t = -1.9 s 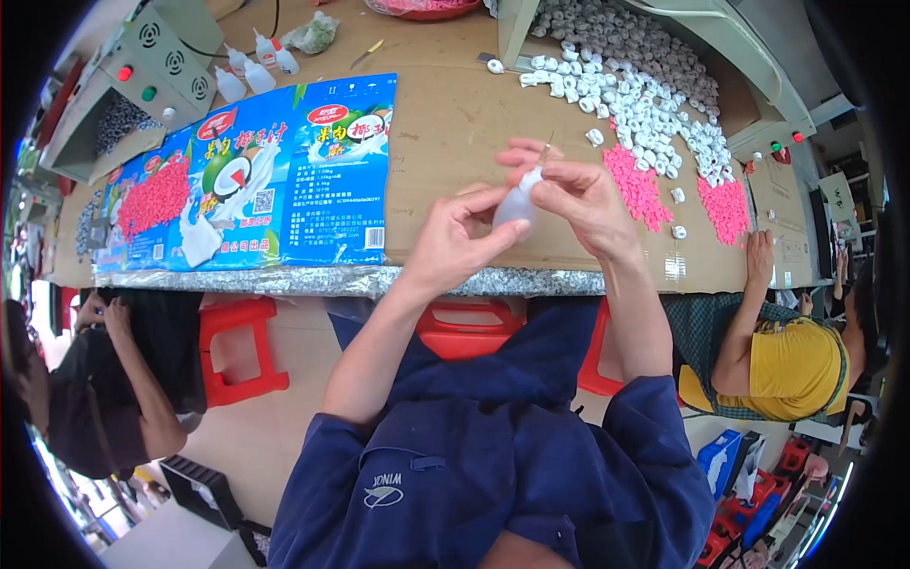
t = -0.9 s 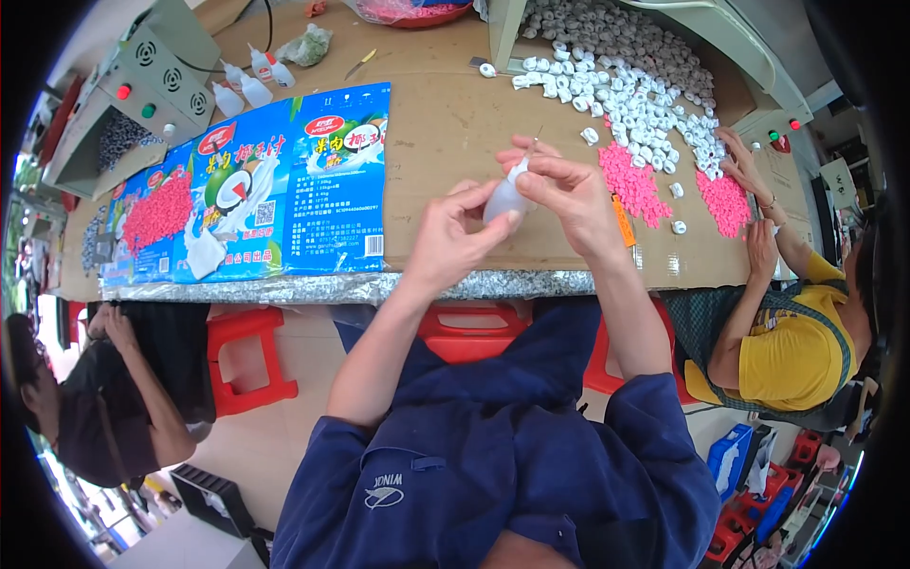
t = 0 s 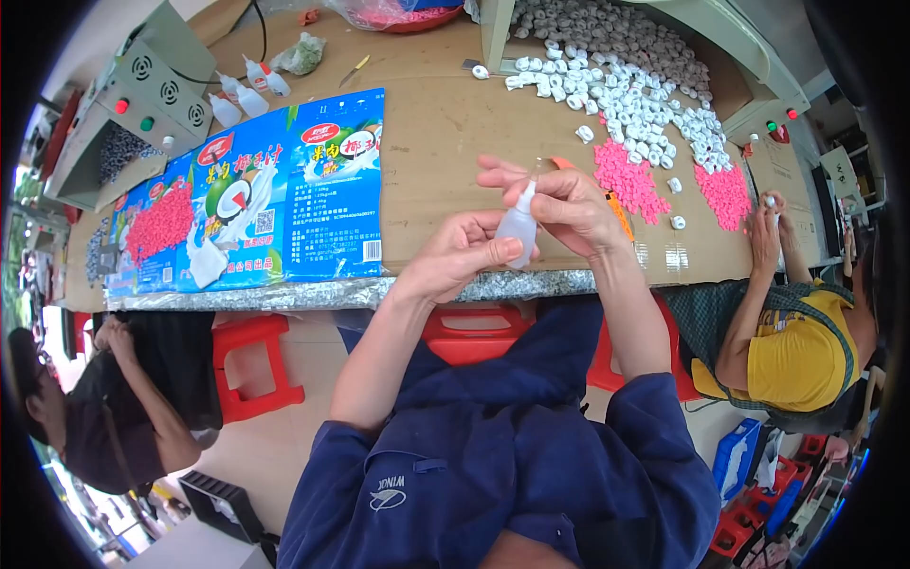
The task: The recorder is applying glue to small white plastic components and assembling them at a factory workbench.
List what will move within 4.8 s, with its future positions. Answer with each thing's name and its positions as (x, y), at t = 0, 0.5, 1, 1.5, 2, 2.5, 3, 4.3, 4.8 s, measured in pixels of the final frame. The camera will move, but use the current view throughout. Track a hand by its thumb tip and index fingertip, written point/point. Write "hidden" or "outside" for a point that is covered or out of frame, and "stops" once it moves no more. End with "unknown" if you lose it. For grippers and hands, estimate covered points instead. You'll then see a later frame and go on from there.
translucent white glue bottle: (518, 232) (503, 207) (496, 199) (501, 208) (504, 214) (530, 244) (526, 361) (338, 248) (404, 301)
left hand: (520, 238)/(531, 225) (513, 223)/(509, 205) (520, 216)/(498, 197) (516, 218)/(510, 205) (522, 227)/(514, 202) (508, 275)/(496, 231) (368, 226)/(365, 213) (286, 309)/(284, 298) (299, 299)/(297, 287)
right hand: (526, 198)/(504, 192) (509, 193)/(491, 188) (508, 184)/(490, 180) (512, 181)/(491, 179) (509, 194)/(500, 187) (529, 264)/(529, 236) (527, 359)/(519, 339) (332, 252)/(324, 245) (407, 302)/(394, 287)

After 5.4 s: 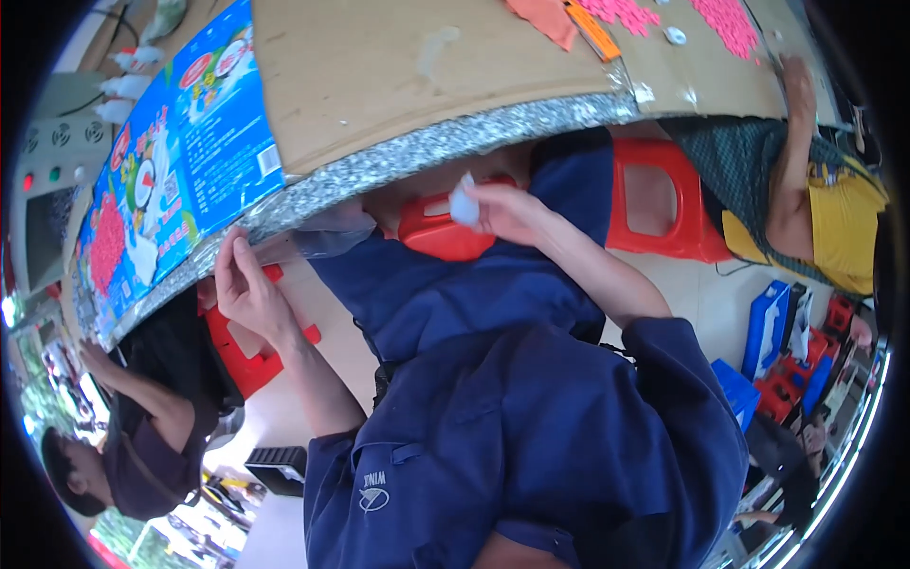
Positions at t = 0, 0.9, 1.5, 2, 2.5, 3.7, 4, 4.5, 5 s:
translucent white glue bottle: (464, 203) (459, 179) (464, 180) (454, 192) (498, 154) (496, 147) (499, 159) (472, 193) (393, 66)
left hand: (238, 242)/(233, 228) (240, 229)/(234, 211) (242, 239)/(236, 222) (239, 250)/(232, 234) (275, 235)/(268, 222) (264, 221)/(258, 207) (268, 219)/(262, 206) (249, 233)/(245, 219) (279, 215)/(276, 203)
right hand: (467, 197)/(453, 209) (461, 163)/(448, 168) (475, 165)/(455, 167) (468, 183)/(446, 181) (508, 143)/(488, 139) (507, 134)/(493, 131) (510, 140)/(494, 134) (479, 184)/(465, 184) (396, 87)/(394, 65)

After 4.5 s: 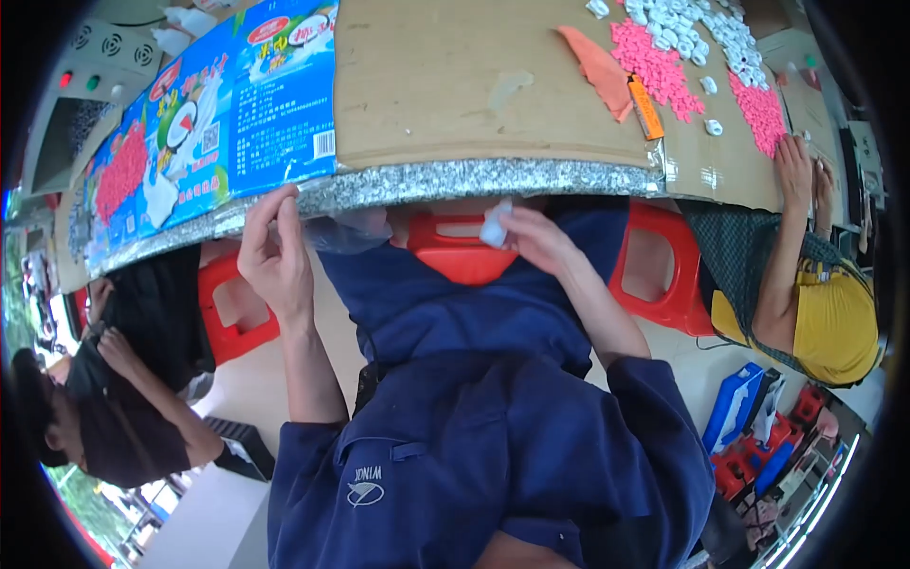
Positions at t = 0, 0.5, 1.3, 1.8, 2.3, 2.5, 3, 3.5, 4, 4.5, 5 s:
translucent white glue bottle: (496, 225) (475, 94) outside stops
orange lighter: (646, 110) (646, 110) (649, 110) (652, 111) (640, 106) (574, 72) (394, 27) (388, 40) stops
orange cloth: (600, 71) (600, 71) (600, 71) (600, 71) (524, 67) (467, 76) (384, 72) (378, 76) (426, 83) (445, 103) (356, 145)
left hand: (285, 206)/(285, 191) (321, 197)/(322, 185) (361, 216)/(358, 203) (524, 129)/(530, 116) (524, 54)/(516, 67) (459, 64)/(462, 68) (353, 63)/(373, 61) (348, 58)/(365, 53) (367, 52)/(389, 53) (392, 67)/(410, 59) (301, 105)/(337, 97)
right hand: (504, 218)/(490, 214) (470, 113)/(470, 91) (527, 42)/(514, 38) (657, 133)/(670, 124) (640, 121)/(651, 105) (584, 92)/(592, 75) (417, 38)/(435, 21) (464, 42)/(449, 51) (453, 64)/(453, 59) (456, 69)/(453, 64) outside

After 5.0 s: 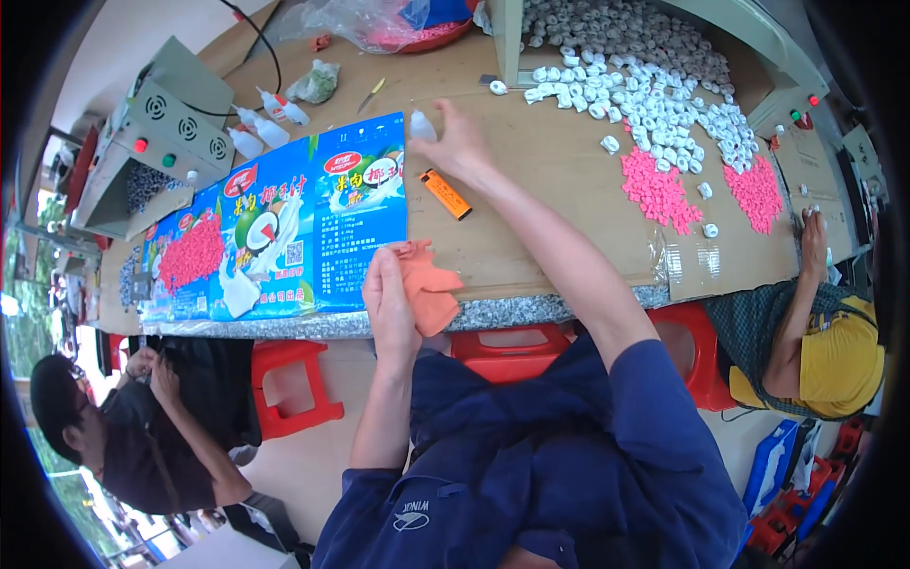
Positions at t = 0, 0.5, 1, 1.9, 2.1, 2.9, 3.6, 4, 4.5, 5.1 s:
translucent white glue bottle: (422, 129) (538, 165) (735, 278) (721, 251) (721, 246) (722, 234) (719, 252) (697, 253) (644, 245) (662, 228)
orange lighter: (445, 193) (445, 193) (445, 193) (445, 193) (445, 193) (445, 193) (445, 193) (445, 193) (449, 191) (441, 99)
orange cloth: (428, 287) (449, 281) (667, 255) (671, 248) stops
left hand: (383, 251)/(410, 245) (446, 254)/(452, 241) (665, 258)/(665, 235) (620, 247)/(614, 224) (460, 244)/(453, 228) (430, 254)/(424, 242) (410, 269)/(408, 250) (507, 261)/(520, 243) (462, 200)/(429, 175) (553, 193)/(546, 151)
right hand: (424, 133)/(442, 103) (532, 179)/(542, 162) (719, 278)/(725, 267) (703, 248)/(708, 239) (704, 230)/(705, 221) (711, 220)/(714, 214) (702, 242)/(704, 232) (680, 260)/(692, 244) (635, 262)/(645, 245) (645, 247)/(654, 228)

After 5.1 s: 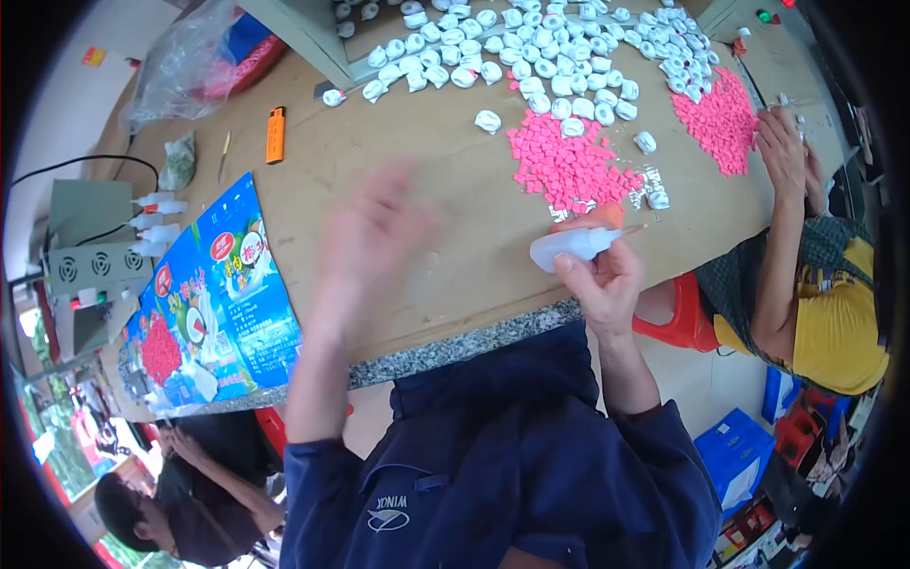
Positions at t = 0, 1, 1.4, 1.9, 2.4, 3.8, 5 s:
translucent white glue bottle: (570, 248) (496, 245) (498, 245) (504, 235) stops
small white plastic component: (333, 97) (329, 98) (351, 167) (317, 187) stops
bunch of white plastic components: (398, 78) (398, 78) (398, 78) (421, 84) (443, 132) (444, 205) (448, 217)
left hand: (421, 219)/(402, 164) (335, 107)/(324, 96) (373, 158)/(353, 132) (431, 99)/(418, 68) (445, 142)/(441, 125) (471, 92)/(463, 59) (465, 145)/(453, 131)
right hand: (557, 262)/(568, 229) (494, 257)/(498, 232) (496, 255)/(502, 232) (502, 245)/(511, 222) stops

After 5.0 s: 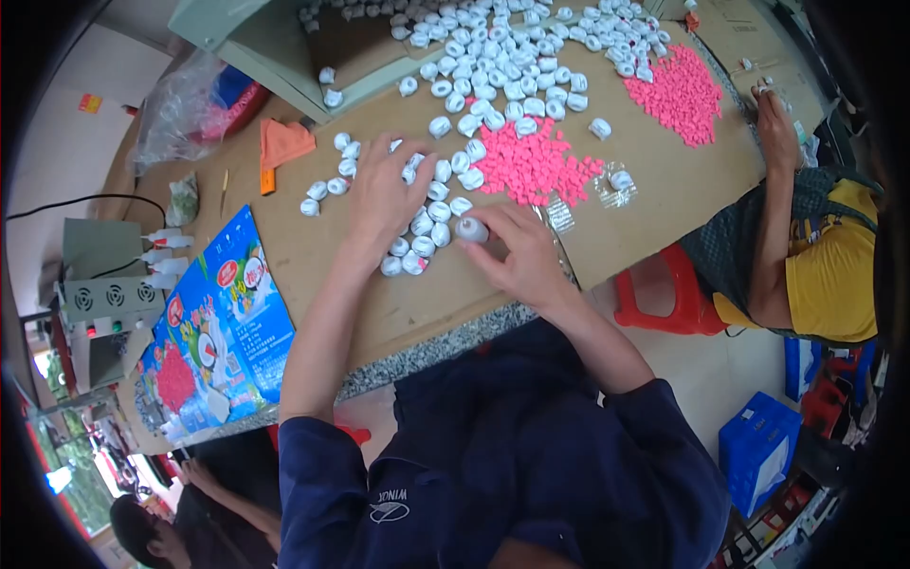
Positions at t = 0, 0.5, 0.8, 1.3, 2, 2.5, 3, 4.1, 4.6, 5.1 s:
translucent white glue bottle: (471, 229) (479, 226) (477, 228) (510, 287) (509, 317) (505, 313) hidden (506, 271) (401, 318) (309, 329)
small white plastic component: hidden (337, 203) (375, 297) (403, 309) (413, 310) (418, 308) (414, 309) (392, 324) (392, 354) hidden
small white plastic component: hidden (351, 219) (381, 320) (382, 326) (394, 330) (398, 330) (395, 332) (391, 359) hidden hidden
left hand: (430, 159)/(419, 149) (329, 169)/(348, 178) (347, 290)/(373, 276) (385, 312)/(402, 281) (406, 328)/(402, 291) (413, 325)/(408, 289) (410, 326)/(405, 291) (386, 340)/(386, 309) (398, 357)/(398, 322) (315, 346)/(318, 325)
right hand: (469, 242)/(472, 217) (475, 240)/(479, 214) (482, 236)/(479, 212) (495, 299)/(495, 257) (492, 329)/(490, 297) (490, 324)/(486, 295) unknown

